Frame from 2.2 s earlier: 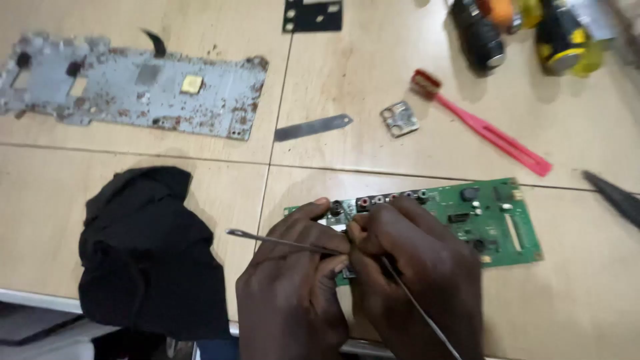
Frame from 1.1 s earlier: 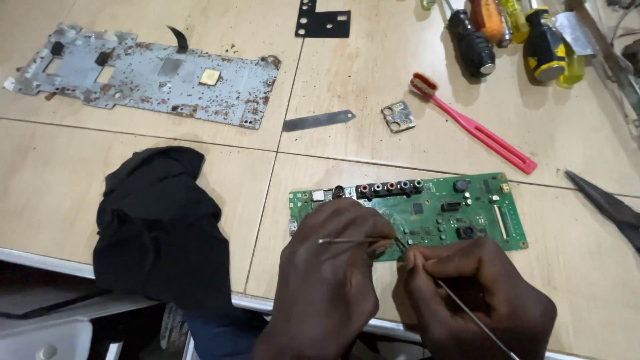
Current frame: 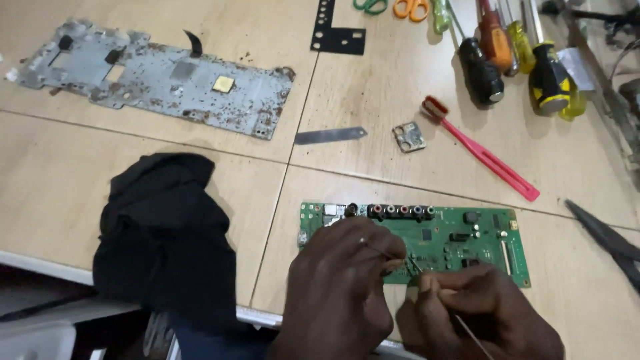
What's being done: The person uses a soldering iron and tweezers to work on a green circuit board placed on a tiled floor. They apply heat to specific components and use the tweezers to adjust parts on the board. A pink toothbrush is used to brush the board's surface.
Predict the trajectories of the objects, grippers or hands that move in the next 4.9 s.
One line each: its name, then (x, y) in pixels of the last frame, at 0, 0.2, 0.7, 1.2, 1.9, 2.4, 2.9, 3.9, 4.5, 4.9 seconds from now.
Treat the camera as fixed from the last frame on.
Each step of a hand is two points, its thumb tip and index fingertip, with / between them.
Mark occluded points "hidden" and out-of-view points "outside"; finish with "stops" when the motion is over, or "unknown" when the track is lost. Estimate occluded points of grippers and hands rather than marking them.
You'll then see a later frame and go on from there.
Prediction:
dark metal needle with looped eye: (381, 251) (382, 256) (385, 262) (386, 265) (388, 259) (391, 258) (391, 255) (388, 256) (386, 252) (391, 259)
long silver metal needle: (458, 318) (447, 318) (442, 321) (438, 338) (443, 345) (444, 327) (447, 328) (447, 324) (446, 324) (451, 321)
left hand: (377, 271)/(404, 259) (382, 263)/(400, 260) (394, 260)/(401, 263) (399, 254)/(404, 257) (392, 250)/(405, 260) (384, 253)/(402, 258) (383, 250)/(398, 262) (393, 257)/(400, 265) (384, 251)/(397, 263) (392, 255)/(398, 265)
right hand: (417, 285)/(448, 331) (418, 286)/(442, 318) (417, 291)/(444, 323) (410, 303)/(441, 335) (431, 321)/(448, 345) (415, 288)/(433, 341) (419, 293)/(439, 327) (412, 283)/(452, 340) (411, 285)/(434, 327) (418, 281)/(437, 323)

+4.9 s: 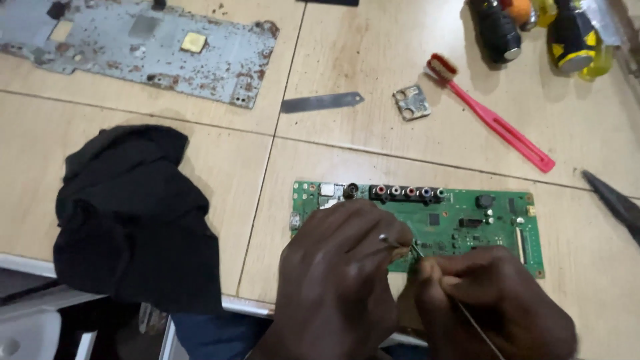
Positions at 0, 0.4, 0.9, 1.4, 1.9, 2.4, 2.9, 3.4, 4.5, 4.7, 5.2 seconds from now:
dark metal needle with looped eye: (396, 243) (389, 239) (388, 240) (389, 245) (392, 244) (393, 246) (392, 249) stops
long silver metal needle: (464, 310) (458, 312) (457, 318) (458, 315) (456, 315) (456, 319) (457, 319) (451, 319) (465, 329) stops
left hand: (398, 239)/(404, 249) (386, 237)/(403, 246) (394, 239)/(405, 249) (403, 244)/(401, 249) (406, 244)/(400, 252) (394, 249)/(401, 251) (395, 252)/(399, 250) (395, 252)/(399, 248) (381, 252)/(406, 247) (385, 258)/(409, 248) (385, 256)/(411, 252)
right hand: (426, 265)/(447, 311) (415, 265)/(443, 308) (412, 280)/(435, 313) (418, 272)/(445, 317) (411, 272)/(445, 317) (417, 279)/(441, 316) (412, 272)/(444, 320) (413, 275)/(427, 308) (434, 280)/(472, 350) (431, 293)/(459, 348) (427, 283)/(470, 342)

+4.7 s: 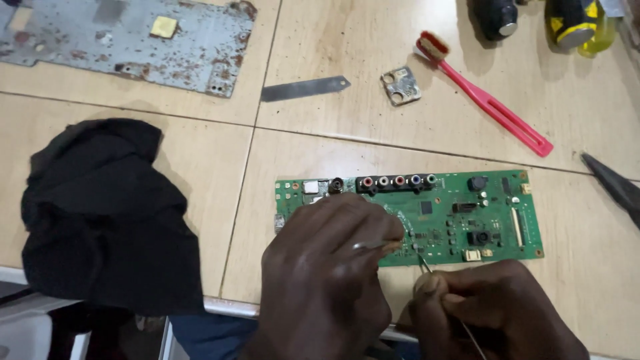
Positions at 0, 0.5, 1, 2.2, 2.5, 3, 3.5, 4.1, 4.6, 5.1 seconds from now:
dark metal needle with looped eye: (376, 245) (376, 241) (378, 242) (371, 232) (329, 242) (393, 222) (385, 242) (411, 209) stops
long silver metal needle: (460, 320) (457, 316) (459, 320) (481, 322) (545, 320) (582, 310) (602, 261) (572, 254) (570, 265) (573, 275)
left hand: (371, 249)/(395, 237) (370, 247)/(398, 242) (376, 245)/(399, 242) (368, 235)/(390, 244) (373, 229)/(388, 253) (400, 244)/(434, 251) (407, 242)/(436, 255) (410, 230)/(453, 229) (409, 233)/(452, 230) (414, 229)/(453, 233)
right hand: (422, 281)/(451, 335) (418, 272)/(462, 330) (420, 282)/(447, 330) (442, 275)/(453, 307) (497, 261)/(531, 290) (568, 260)/(513, 264) (582, 239)/(551, 239) (490, 227)/(514, 239) (492, 235)/(513, 247) (492, 239)/(513, 260)

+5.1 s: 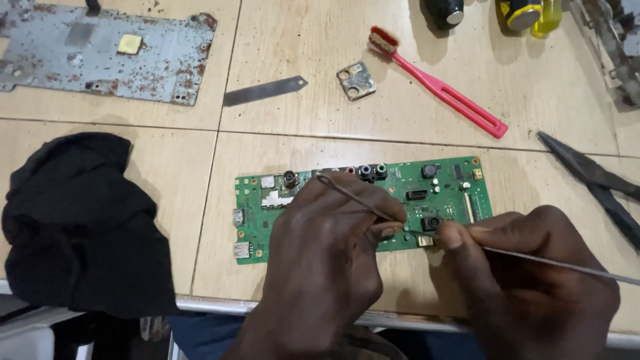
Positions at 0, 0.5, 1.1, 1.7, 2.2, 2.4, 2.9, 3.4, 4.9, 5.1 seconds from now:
dark metal needle with looped eye: (359, 200) (354, 199) (355, 198) (357, 197) (356, 198) (355, 196) (358, 198) (360, 200) (332, 242) (329, 243)
long silver metal needle: (524, 257) (526, 265) (518, 265) (515, 280) (509, 287) (507, 286) (504, 285) (502, 286) (431, 321) (423, 318)
left hand: (367, 222)/(401, 223) (373, 222)/(401, 226) (361, 223)/(400, 225) (358, 226)/(398, 224) (364, 224)/(396, 223) (360, 224)/(398, 226) (356, 226)/(396, 225) (357, 223)/(395, 222) (347, 244)/(371, 248) (345, 238)/(365, 246)
right hand: (449, 228)/(470, 247) (448, 235)/(472, 255) (448, 236)/(481, 267) (444, 245)/(440, 275) (442, 239)/(451, 264) (436, 245)/(460, 267) (442, 245)/(460, 265) (439, 247)/(469, 277) (404, 282)/(407, 314) (398, 271)/(409, 286)

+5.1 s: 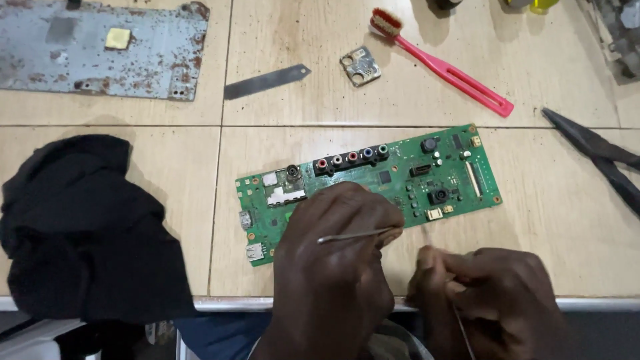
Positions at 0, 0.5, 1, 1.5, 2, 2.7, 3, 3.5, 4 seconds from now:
dark metal needle with looped eye: (357, 235) (357, 238) (360, 240) (361, 226) (308, 239) (358, 174) (354, 174) (358, 178) (362, 190)
long silver metal needle: (451, 303) (463, 299) (449, 298) (459, 307) (584, 281) (561, 177) (548, 176) (539, 179) (527, 184)
left hand: (374, 229)/(394, 236) (373, 218)/(395, 237) (379, 220)/(393, 239) (370, 241)/(396, 235) (382, 229)/(398, 232) (388, 184)/(407, 188) (369, 195)/(403, 182) (375, 191)/(404, 183) (377, 184)/(402, 176)
right hand: (422, 258)/(435, 272) (446, 270)/(447, 273) (425, 256)/(435, 268) (437, 257)/(457, 293) (491, 215)/(521, 217) (465, 174)/(479, 173) (463, 172)/(482, 172) (469, 172)/(483, 177) (480, 183)/(495, 183)

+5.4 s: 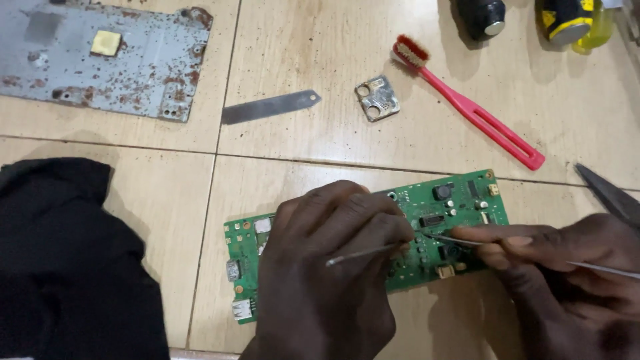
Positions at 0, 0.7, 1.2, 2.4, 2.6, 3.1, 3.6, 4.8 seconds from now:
dark metal needle with looped eye: (367, 252) (358, 216) (298, 206) (491, 141) (493, 147) (492, 141) (500, 120) (492, 122)
long silver metal needle: (545, 258) (616, 265) outside (513, 338) (510, 343) (535, 346) (527, 338) (508, 314)
left hand: (385, 240)/(407, 244) (387, 260)/(406, 263) (363, 278)/(380, 296) (454, 203)/(458, 214) (444, 203)/(454, 212) (450, 201)/(456, 213) (440, 199)/(452, 211) (414, 208)/(420, 217)
right hand: (491, 240)/(496, 258) (517, 249)/(541, 255) (594, 295)/(599, 308) (485, 290)/(481, 332) (478, 292)/(476, 330) (512, 313)/outside (508, 300)/(541, 355) (455, 263)/(475, 298)

